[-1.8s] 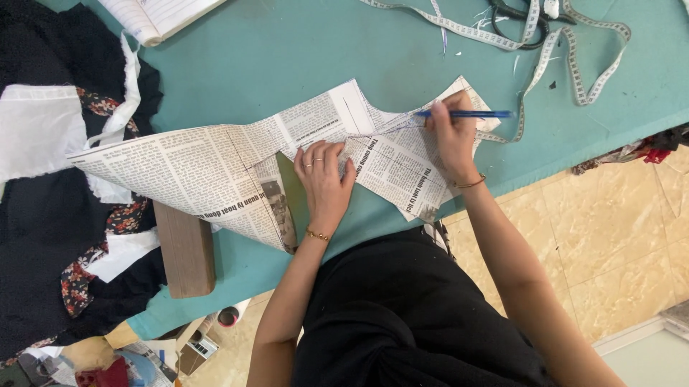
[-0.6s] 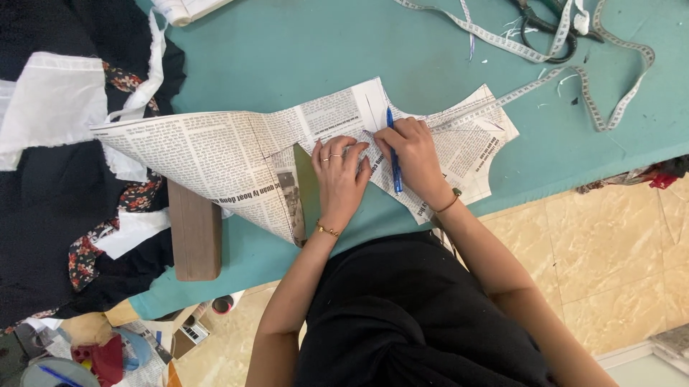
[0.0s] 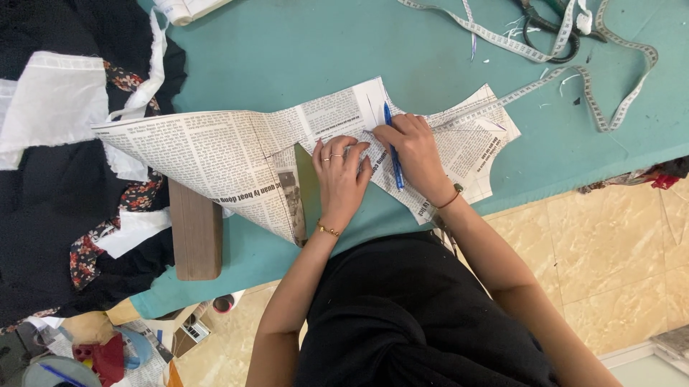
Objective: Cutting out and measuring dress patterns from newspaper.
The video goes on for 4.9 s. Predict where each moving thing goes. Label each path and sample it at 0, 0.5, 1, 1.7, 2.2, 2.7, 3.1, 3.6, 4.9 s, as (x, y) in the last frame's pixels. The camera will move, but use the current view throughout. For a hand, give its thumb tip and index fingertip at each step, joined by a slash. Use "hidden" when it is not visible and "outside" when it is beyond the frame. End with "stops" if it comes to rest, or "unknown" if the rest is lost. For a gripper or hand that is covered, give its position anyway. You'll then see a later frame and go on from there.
blue ballpoint pen: (394, 147) (394, 148) (398, 148) (428, 151) (416, 145) (415, 145) (413, 145) (442, 152) (446, 158)
newspaper dress pattern: (309, 133) (310, 131) (313, 129) (315, 125) stops
left hand: (367, 159)/(365, 147) (366, 150)/(363, 135) (368, 131)/(370, 127) (369, 132)/(371, 128) (369, 133)/(373, 128) (369, 132)/(372, 128) (387, 132)/(388, 128) (384, 135)/(389, 130) (386, 136)/(390, 133)
right hand: (383, 140)/(378, 132) (381, 140)/(379, 134) (379, 142)/(384, 132) (407, 145)/(414, 132) (401, 137)/(402, 129) (401, 139)/(402, 130) (404, 139)/(403, 130) (428, 143)/(432, 135) (434, 149)/(437, 139)

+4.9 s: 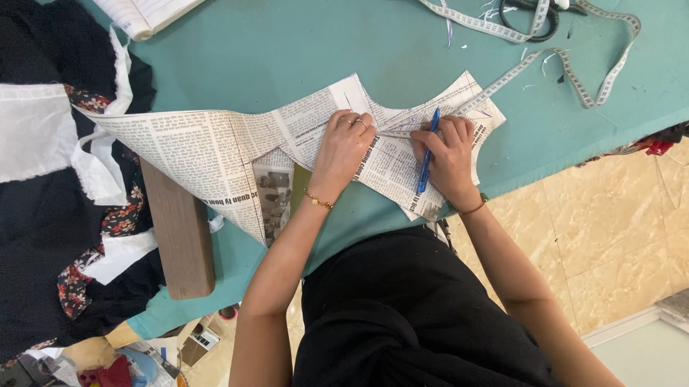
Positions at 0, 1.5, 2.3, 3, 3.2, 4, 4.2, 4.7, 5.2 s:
blue ballpoint pen: (427, 152) (379, 127) (381, 119) (391, 120) (398, 126) (392, 125) stops
left hand: (365, 137)/(368, 134) (356, 122)/(360, 95) stops
right hand: (415, 144)/(416, 134) (367, 114)/(372, 111) (370, 107)/(373, 103) (372, 113)/(381, 100) (382, 115)/(385, 109) (377, 115)/(380, 110) (377, 116)/(379, 110) stops

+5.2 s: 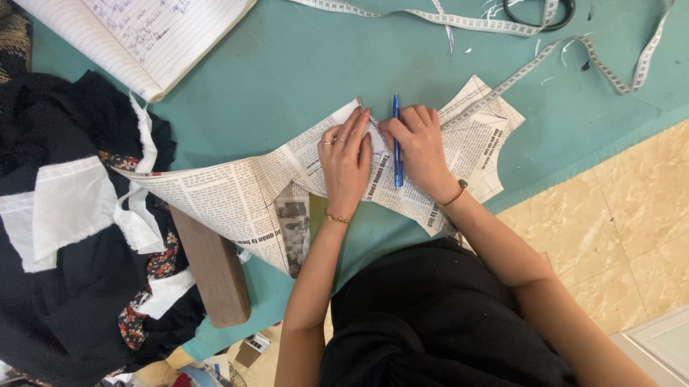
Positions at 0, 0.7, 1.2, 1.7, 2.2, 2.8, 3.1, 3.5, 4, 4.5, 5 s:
blue ballpoint pen: (397, 141) (396, 140) (397, 139) (396, 141) (421, 141) (417, 143) (427, 137) (440, 142) stops
white measuring tape: (592, 54) (594, 54) (590, 58) (586, 60) (584, 62) (580, 63) (582, 61) (584, 61) (585, 58) (586, 61) (585, 64)
newspaper dress pattern: (307, 164) (308, 163) (306, 164) (297, 161) (293, 159) (300, 164) (302, 163) (303, 162) stops
left hand: (368, 137)/(367, 111) (369, 138)/(368, 112) (370, 136)/(371, 112) (369, 123)/(368, 125) (366, 124)/(367, 126) (387, 127)/(390, 123) stops
right hand: (386, 134)/(384, 126) (383, 132)/(384, 127) (382, 131)/(386, 126) (381, 136)/(387, 129) (404, 135)/(406, 130) (411, 136)/(408, 129) (410, 134)/(416, 122) (428, 136)/(429, 128) stops

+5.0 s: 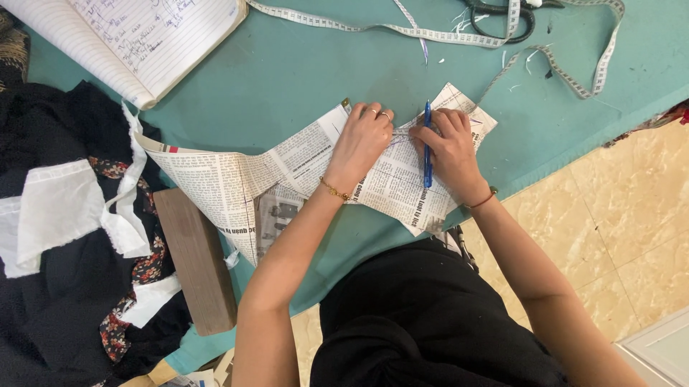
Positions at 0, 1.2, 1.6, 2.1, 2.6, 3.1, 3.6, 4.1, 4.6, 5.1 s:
blue ballpoint pen: (427, 145) (441, 138) (441, 137) (440, 137) (441, 137) (442, 136) (455, 154) (386, 182) (377, 178) (377, 176)
white measuring tape: (553, 63) (552, 67) (553, 68) (554, 67) (553, 67) (554, 67) (550, 66) (543, 71) stops
newspaper dress pattern: (297, 164) (298, 166) (299, 165) (299, 164) (299, 165) (299, 164) (294, 172) stops
left hand: (378, 130)/(382, 127) (380, 133)/(383, 131) (380, 133)/(383, 132) (381, 132)/(384, 132) (382, 133)/(385, 132) (380, 132)/(384, 129) (367, 167)/(367, 164) (357, 183)/(353, 164) (346, 189)/(342, 182) (344, 181)/(333, 170)
right hand: (415, 142)/(413, 131) (430, 132)/(426, 123) (430, 133)/(426, 123) (430, 132)/(426, 122) (429, 132)/(426, 122) (430, 132)/(429, 122) (443, 147)/(440, 139) (370, 181)/(369, 170) (364, 170)/(361, 167) (365, 169)/(362, 164)

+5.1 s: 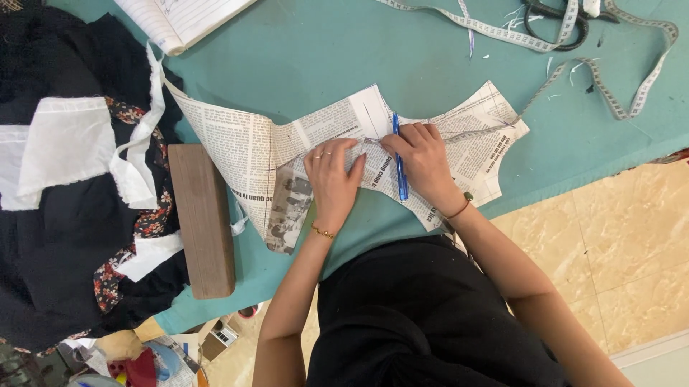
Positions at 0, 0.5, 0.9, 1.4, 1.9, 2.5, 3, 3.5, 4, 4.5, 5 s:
blue ballpoint pen: (399, 157) (398, 156) (401, 156) (401, 157) (399, 157) (441, 150) (441, 149) (440, 147) (465, 143) (469, 141) (472, 141)
left hand: (363, 156)/(355, 143) (365, 155)/(348, 134) (370, 163)/(360, 156) (367, 156)/(351, 141) (373, 146)/(374, 136) (373, 142)/(375, 140) (373, 142)/(376, 140) (407, 139)/(406, 134) stops
right hand: (388, 148)/(386, 142) (388, 147)/(386, 141) (386, 146)/(386, 140) (385, 147)/(387, 141) (385, 147)/(386, 141) (425, 146)/(427, 136) (425, 143)/(426, 133) (428, 142)/(427, 133) (450, 135)/(453, 127) (455, 131)/(454, 122) (466, 134)/(457, 121)

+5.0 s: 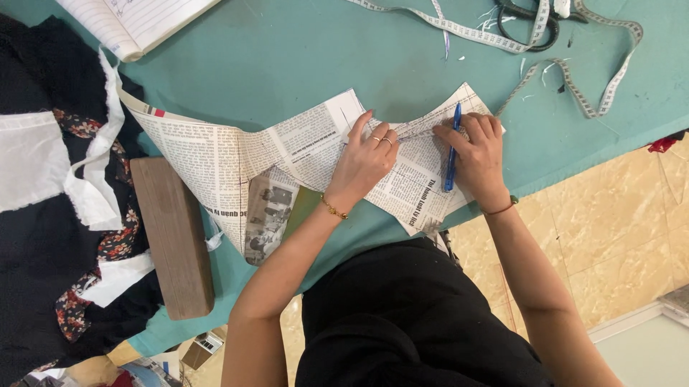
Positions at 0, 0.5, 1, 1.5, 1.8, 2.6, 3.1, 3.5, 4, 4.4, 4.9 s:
blue ballpoint pen: (452, 147) (452, 148) (451, 147) (494, 140) (482, 131) (477, 129) (481, 125) (483, 133) (474, 138) stops
white measuring tape: (567, 76) (570, 77) (571, 76) (569, 75) (569, 73) (572, 71) (575, 71) (588, 60) (571, 65) (574, 66) (583, 66)
newspaper dress pattern: (295, 148) (296, 147) (297, 147) (298, 147) (298, 147) (300, 148) (303, 145) (312, 138) (305, 146) (314, 157) (324, 155)
left hand: (389, 144)/(385, 147) (393, 148)/(399, 138) (409, 151)/(420, 134) (408, 153)/(421, 133) (410, 152)/(421, 132) (410, 153)/(422, 134) (410, 151)/(424, 132) (416, 144)/(429, 130) (398, 147)/(385, 134) (407, 158)/(383, 150) (417, 157)/(383, 150)
right hand: (446, 140)/(437, 128) (449, 142)/(437, 129) (448, 141)/(435, 126) (461, 123)/(457, 120) (447, 120)/(453, 127) (440, 121)/(449, 127) (448, 117)/(454, 120) (459, 123)/(461, 112) (451, 135)/(447, 128) (451, 138)/(447, 130) (453, 143)/(449, 134)

